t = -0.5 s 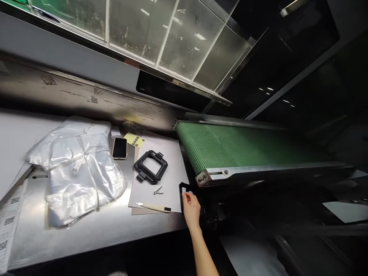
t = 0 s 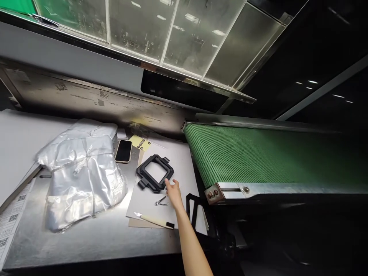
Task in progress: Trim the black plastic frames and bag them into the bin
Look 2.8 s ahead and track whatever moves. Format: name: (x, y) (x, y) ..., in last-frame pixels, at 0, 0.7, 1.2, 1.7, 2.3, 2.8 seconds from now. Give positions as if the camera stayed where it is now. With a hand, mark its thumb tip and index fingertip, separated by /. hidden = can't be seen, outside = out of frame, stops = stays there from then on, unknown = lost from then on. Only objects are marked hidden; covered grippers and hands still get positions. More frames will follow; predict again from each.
black plastic frame: (155, 172) (103, 232) outside (84, 260) (75, 243) (67, 254)
metal nail clipper: (161, 202) (161, 202) (161, 202) (159, 203) (165, 200) (147, 245)
right hand: (168, 181)/(170, 179) (129, 224)/(135, 209) outside (152, 211)/(152, 205) (161, 203)/(161, 201) (137, 252)/(130, 251)

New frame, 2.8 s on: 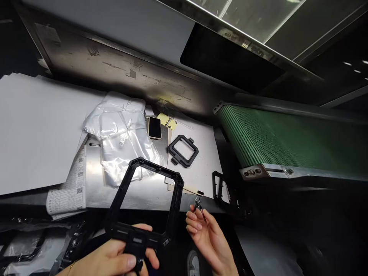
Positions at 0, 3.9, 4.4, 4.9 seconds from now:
black plastic frame: (145, 204) (163, 203) (164, 205) (163, 208)
metal nail clipper: (198, 205) (175, 236) (183, 227) (190, 219)
left hand: (138, 252)/(152, 229) (171, 266)/(185, 260) (174, 262)/(184, 265) (170, 274)/outside
right hand: (203, 208)/(192, 207) (192, 240)/(181, 227) unknown

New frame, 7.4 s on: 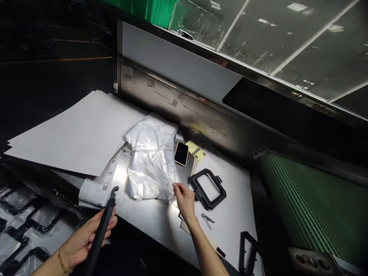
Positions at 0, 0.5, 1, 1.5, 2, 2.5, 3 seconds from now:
black plastic frame: (102, 232) outside outside outside outside outside outside
clear plastic bag: (152, 170) (195, 238) (152, 260) (70, 243) (58, 236) (80, 238) (71, 228)
left hand: (115, 216)/(115, 213) (159, 248)/(159, 243) unknown
right hand: (171, 184)/(171, 186) (170, 261)/(167, 271) (179, 249)/(177, 257) (102, 207)/(100, 222) (74, 262)/(84, 260) (95, 258)/(101, 265) (96, 219)/(97, 217)

